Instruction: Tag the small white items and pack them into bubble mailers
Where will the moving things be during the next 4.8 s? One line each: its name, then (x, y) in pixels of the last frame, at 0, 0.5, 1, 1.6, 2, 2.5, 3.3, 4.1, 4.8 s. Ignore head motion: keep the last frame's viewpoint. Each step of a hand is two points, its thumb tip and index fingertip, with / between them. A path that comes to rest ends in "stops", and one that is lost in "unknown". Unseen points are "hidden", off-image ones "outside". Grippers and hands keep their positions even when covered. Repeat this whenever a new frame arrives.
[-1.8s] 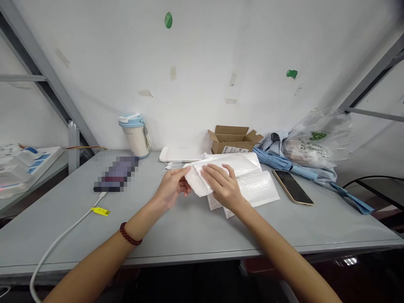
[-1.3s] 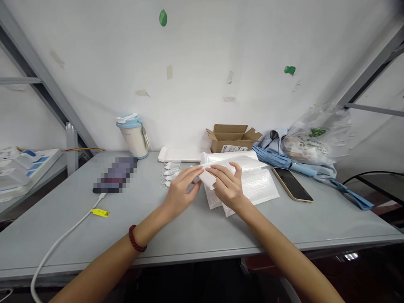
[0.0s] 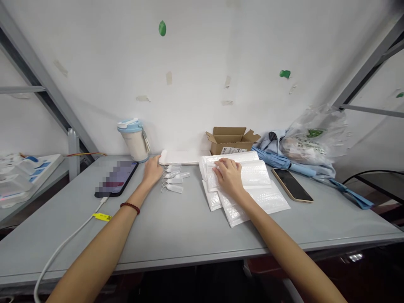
white bubble mailer: (183, 157) (185, 155) (163, 141) (192, 151) (200, 153) (200, 164) (207, 162) (217, 178) (219, 175)
left hand: (158, 166)/(164, 156) (161, 171)/(167, 159) (145, 149)/(140, 145) (161, 155)/(159, 153) (169, 161)/(168, 157) (168, 163)/(168, 154) (195, 186)/(194, 160) (198, 180)/(197, 186) (170, 186)/(173, 183)
right hand: (216, 167)/(214, 164) (215, 168)/(213, 165) (215, 168)/(213, 165) (216, 172)/(220, 159) (236, 162)/(252, 144) (248, 164)/(242, 147) (206, 179)/(218, 153) (205, 187)/(203, 168) (208, 178)/(209, 165)

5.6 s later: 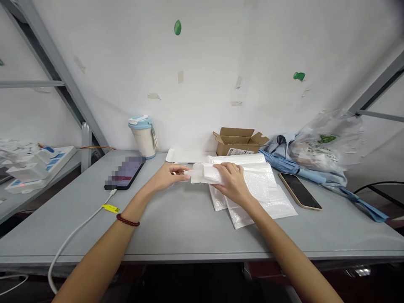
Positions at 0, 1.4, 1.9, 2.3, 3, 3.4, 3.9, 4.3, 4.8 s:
left hand: (190, 177)/(193, 173) (186, 180)/(183, 181) (195, 181)/(201, 180) (190, 172)/(187, 167) (196, 183)/(194, 182) (200, 187)/(194, 183) (199, 182)/(194, 181) (201, 181)/(193, 181) (190, 165)/(189, 171)
right hand: (211, 180)/(213, 167) (212, 181)/(213, 168) (210, 183)/(208, 172) (212, 182)/(210, 170) (209, 186)/(205, 174) stops

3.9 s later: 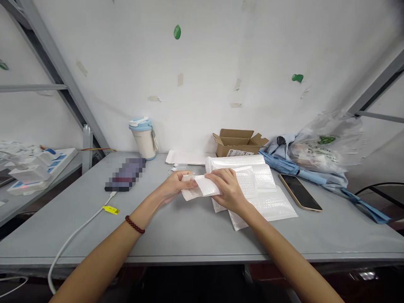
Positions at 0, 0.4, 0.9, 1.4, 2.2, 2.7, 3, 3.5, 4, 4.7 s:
white bubble mailer: (220, 183) (220, 183) (228, 178) (234, 178) (246, 181) (250, 183) stops
white bubble mailer: (188, 157) (188, 157) (188, 157) (188, 157) (188, 157) (189, 156) (188, 153) (181, 143) (182, 149) (184, 155)
left hand: (199, 183)/(194, 182) (201, 182)/(193, 182) (190, 167)/(189, 173) (202, 184)/(209, 177) (207, 181)/(207, 181) (171, 160)/(173, 163) (168, 154)/(171, 157) (159, 148)/(162, 144) unknown
right hand: (210, 187)/(205, 177) (210, 187)/(202, 178) (218, 184)/(204, 175) (217, 184)/(209, 183) (219, 172)/(220, 172) stops

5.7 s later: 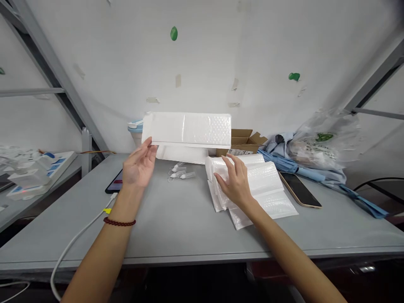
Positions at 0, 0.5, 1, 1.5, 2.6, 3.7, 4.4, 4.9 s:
white bubble mailer: (186, 130) (219, 158) (213, 166) (220, 173) (229, 168) (225, 171) stops
small white item with string: (176, 167) hidden hidden hidden (171, 164) (167, 163) (173, 168) (169, 165)
left hand: (148, 147)/(149, 141) (185, 163)/(186, 160) (194, 169)/(189, 171) (198, 173)/(194, 176) (173, 165)/(170, 170) (172, 162)/(174, 160) (167, 171)/(168, 173) (173, 164)/(173, 168)
right hand: (217, 173)/(221, 158) (215, 180)/(209, 170) (214, 182)/(219, 158) (215, 183)/(210, 168) (223, 171)/(224, 160) (218, 176)/(218, 165) stops

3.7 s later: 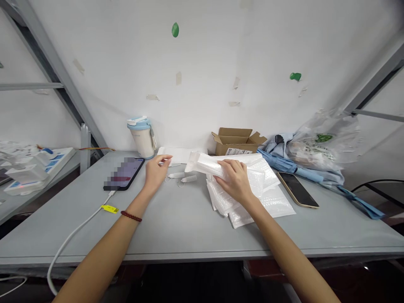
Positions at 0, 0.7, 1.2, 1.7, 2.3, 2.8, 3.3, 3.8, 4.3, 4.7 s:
small white item with string: (166, 161) (172, 166) (168, 163) (182, 165) (191, 169) hidden hidden hidden hidden hidden
left hand: (171, 160)/(174, 158) (166, 169)/(167, 171) (173, 162)/(172, 166) (182, 166)/(184, 170) (190, 173)/(198, 170) (192, 177)/(196, 184) (199, 180)/(201, 180) (191, 170)/(190, 174) (200, 177)/(197, 187) (202, 178)/(199, 190)
right hand: (217, 175)/(217, 164) (218, 174)/(218, 163) (218, 174)/(218, 163) (216, 177)/(215, 166) (214, 179)/(212, 168) (213, 180)/(212, 170) (213, 180)/(212, 170) (214, 177)/(214, 168) (218, 174)/(214, 165) (218, 179)/(206, 174)

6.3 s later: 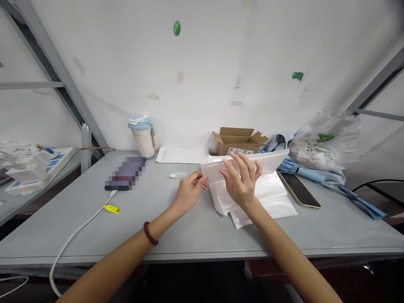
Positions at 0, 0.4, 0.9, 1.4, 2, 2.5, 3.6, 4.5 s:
white bubble mailer: (244, 165) (249, 173) (237, 161) (242, 156) (238, 162) stops
white bubble mailer: (182, 155) (182, 155) (182, 155) (182, 155) (182, 155) (184, 156) (183, 156) (224, 165)
left hand: (209, 176)/(210, 179) (212, 177)/(214, 175) (204, 173)/(206, 166) (207, 169)/(211, 167) (227, 193)/(222, 197) (165, 161)/(164, 160) (171, 163)/(167, 161) (198, 173)/(197, 178)
right hand: (224, 170)/(221, 161) (224, 167)/(224, 158) (227, 169)/(225, 158) (245, 167)/(231, 154) (239, 167)/(231, 157) (231, 167)/(226, 160) (229, 168)/(225, 160) (215, 181)/(215, 160)

